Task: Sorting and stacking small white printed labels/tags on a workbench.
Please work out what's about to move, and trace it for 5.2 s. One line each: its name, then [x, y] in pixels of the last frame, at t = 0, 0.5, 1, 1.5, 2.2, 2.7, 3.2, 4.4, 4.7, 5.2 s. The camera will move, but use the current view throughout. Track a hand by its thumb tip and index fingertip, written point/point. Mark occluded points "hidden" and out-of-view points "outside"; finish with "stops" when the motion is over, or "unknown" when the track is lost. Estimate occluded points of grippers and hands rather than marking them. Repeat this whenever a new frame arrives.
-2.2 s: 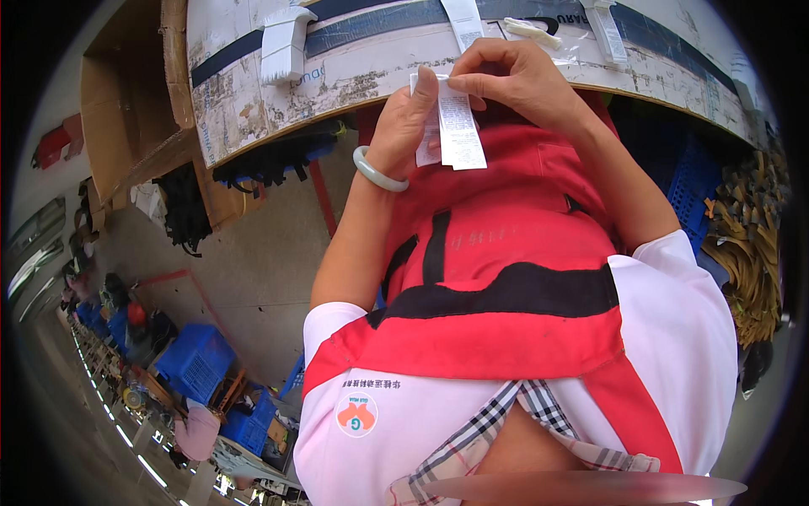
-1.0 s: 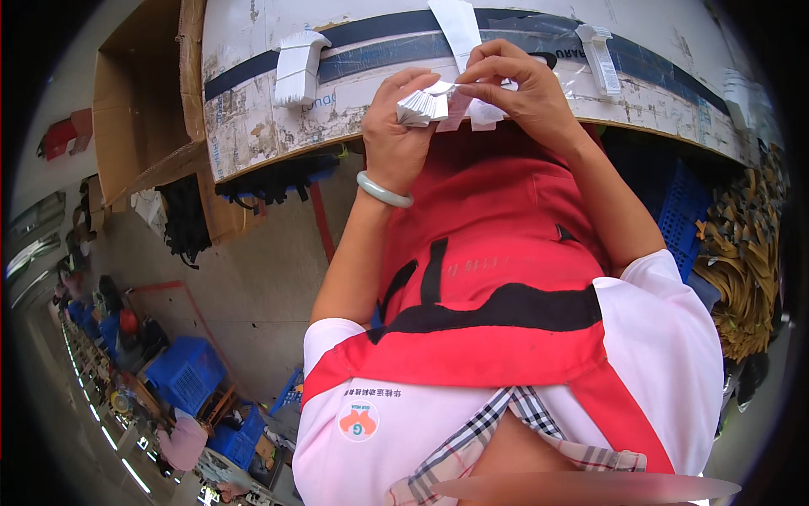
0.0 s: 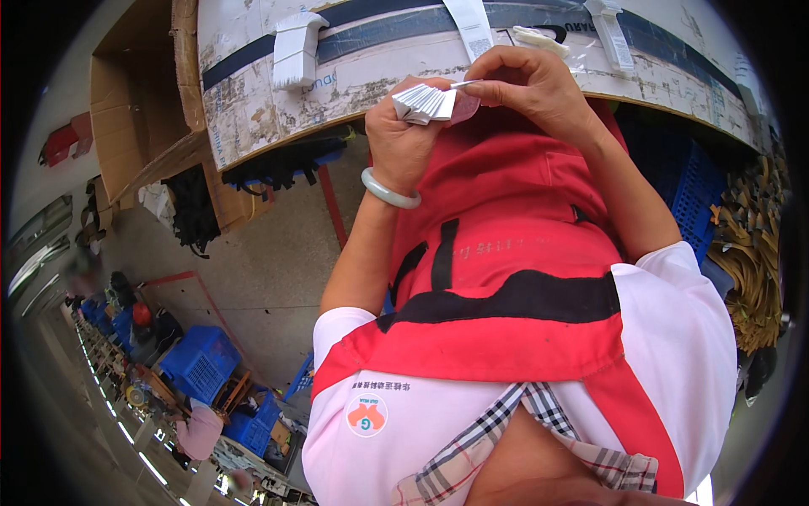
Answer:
bundle of folded white labels: [423, 104] [430, 107] [448, 153] [457, 171] [462, 164] [469, 165] [468, 165] [461, 159] [462, 160] [472, 169]
white printed label: [464, 99] [467, 109] [462, 154] hidden hidden hidden hidden hidden hidden hidden
left hand: [450, 111]/[449, 90] [454, 111]/[454, 97] [425, 106]/[484, 126] [430, 125]/[481, 150] [488, 169]/[487, 174] [488, 174]/[487, 173] [484, 174]/[487, 172] [486, 161]/[487, 172] [485, 161]/[488, 173] [496, 175]/[498, 189]
right hand: [474, 89]/[470, 85] [477, 99]/[473, 91] [469, 112]/[465, 113] [468, 142]/[469, 137] [481, 153]/[477, 145] [485, 155]/[480, 147] [485, 157]/[481, 146] [485, 157]/[483, 147] [485, 155]/[486, 145] [481, 158]/[482, 157]

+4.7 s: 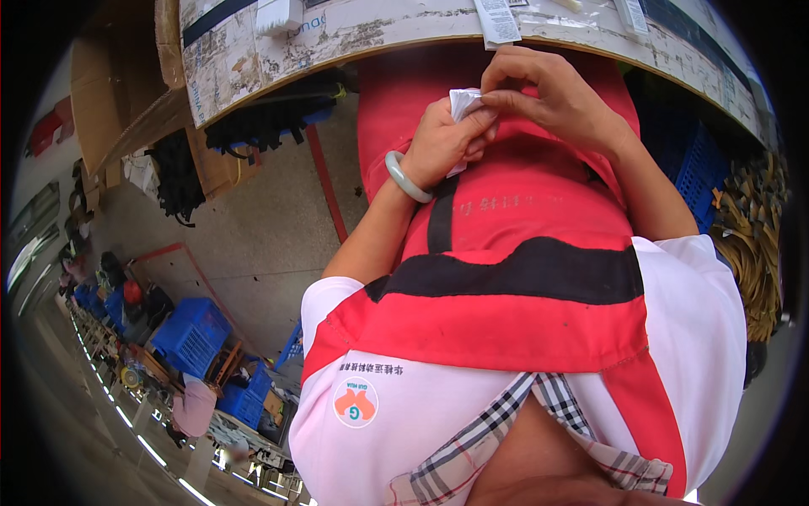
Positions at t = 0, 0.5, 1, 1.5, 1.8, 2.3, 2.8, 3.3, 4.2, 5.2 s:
bundle of folded white labels: [464, 106] [475, 116] [465, 105] [467, 106] [446, 58] outside hidden hidden [314, 137] [434, 47]
white printed label: hidden hidden hidden hidden hidden hidden outside outside outside [481, 48]
left hand: [490, 109]/[492, 122] [501, 124]/[504, 140] [487, 105]/[488, 116] [498, 110]/[507, 123] [474, 55]/[486, 57] outside [385, 198]/[389, 203] [354, 233]/[359, 237] [328, 122]/[339, 126] [479, 46]/[470, 35]
right hand: [490, 101]/[491, 91] [485, 104]/[486, 104] [479, 114]/[466, 82] [543, 4]/outside outside outside [588, 214]/[583, 205] [587, 170]/[583, 167] [569, 33]/[561, 23] [504, 42]/[496, 31]

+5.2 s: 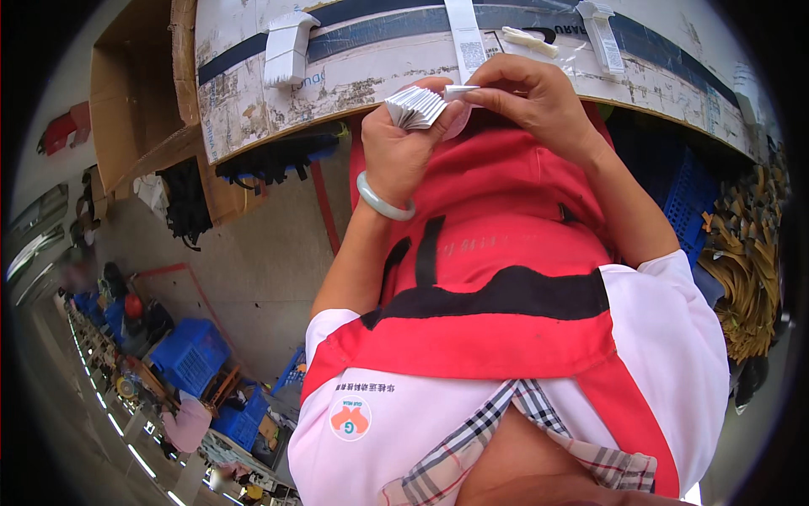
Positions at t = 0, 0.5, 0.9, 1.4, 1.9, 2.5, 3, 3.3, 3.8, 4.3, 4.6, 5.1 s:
white printed label: [458, 105] [455, 125] [456, 157] hidden hidden hidden hidden hidden hidden hidden hidden hidden
white printed label: hidden hidden hidden [468, 45] [454, 103] [455, 101] [446, 135] hidden hidden hidden hidden hidden
white printed label: hidden hidden hidden hidden hidden hidden hidden [468, 46] [448, 100] [457, 125] [444, 135] hidden
left hand: [454, 105]/[446, 94] [450, 106]/[445, 98] [438, 91]/[460, 106] [452, 94]/[463, 100] [444, 89]/[441, 79] [448, 95]/[445, 90] [449, 89]/[468, 108] [449, 90]/[464, 100] [443, 88]/[440, 79] [445, 94]/[449, 98] [440, 88]/[469, 106] [445, 90]/[435, 76]
right hand: [475, 100]/[470, 89] [469, 103]/[463, 97] [466, 117]/[463, 120] [470, 30]/[468, 20] [464, 82]/[459, 71] [466, 90]/[464, 87] [454, 92]/[453, 93] [469, 31]/[469, 23] [464, 83]/[461, 76] [466, 103]/[467, 103] [456, 92]/[454, 95] [468, 51]/[461, 40]

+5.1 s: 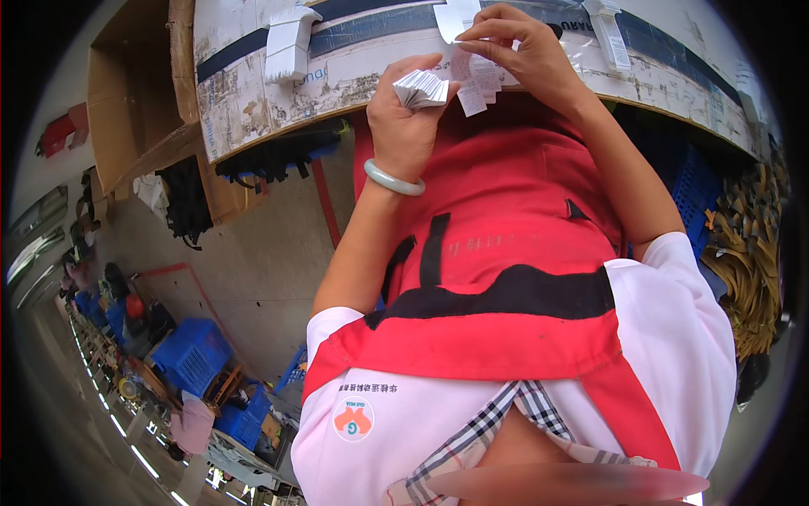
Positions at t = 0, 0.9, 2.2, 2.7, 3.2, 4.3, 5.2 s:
bundle of folded white labels: [421, 90] [424, 98] [451, 129] [421, 91] [419, 96] [425, 91] [421, 89]
white printed label: [464, 63] [462, 107] hidden hidden hidden hidden hidden
white printed label: hidden hidden hidden [471, 48] [458, 90] hidden hidden
white printed label: hidden hidden hidden hidden hidden [475, 42] [467, 109]
left hand: [453, 85]/[442, 71] [452, 97]/[450, 85] [478, 127]/[483, 142] [446, 90]/[447, 86] [440, 96]/[445, 82] [454, 89]/[460, 89] [450, 91]/[451, 87]
right hand: [475, 46]/[469, 35] [473, 85]/[468, 84] [462, 102]/[464, 101] [465, 37]/[465, 27] [471, 80]/[466, 74] [471, 27]/[470, 17] [474, 88]/[472, 87]

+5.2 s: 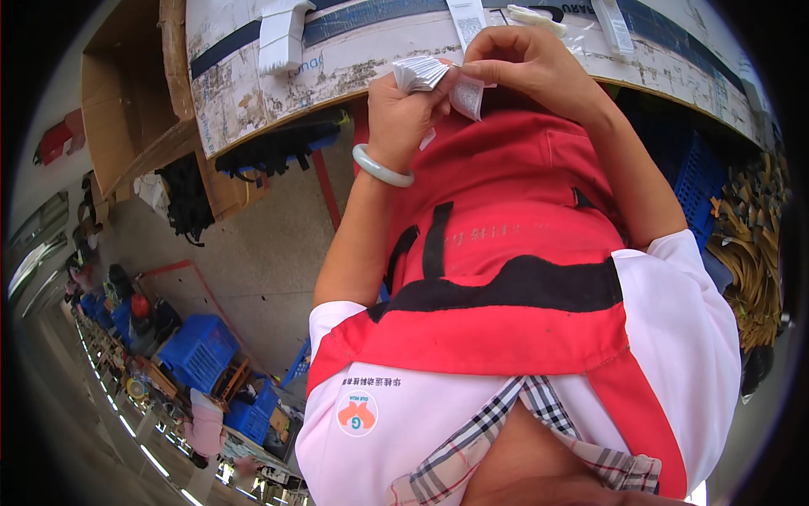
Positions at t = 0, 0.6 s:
left hand: [448, 76]/[450, 72] [451, 71]/[467, 76]
right hand: [474, 72]/[472, 71] [467, 7]/outside

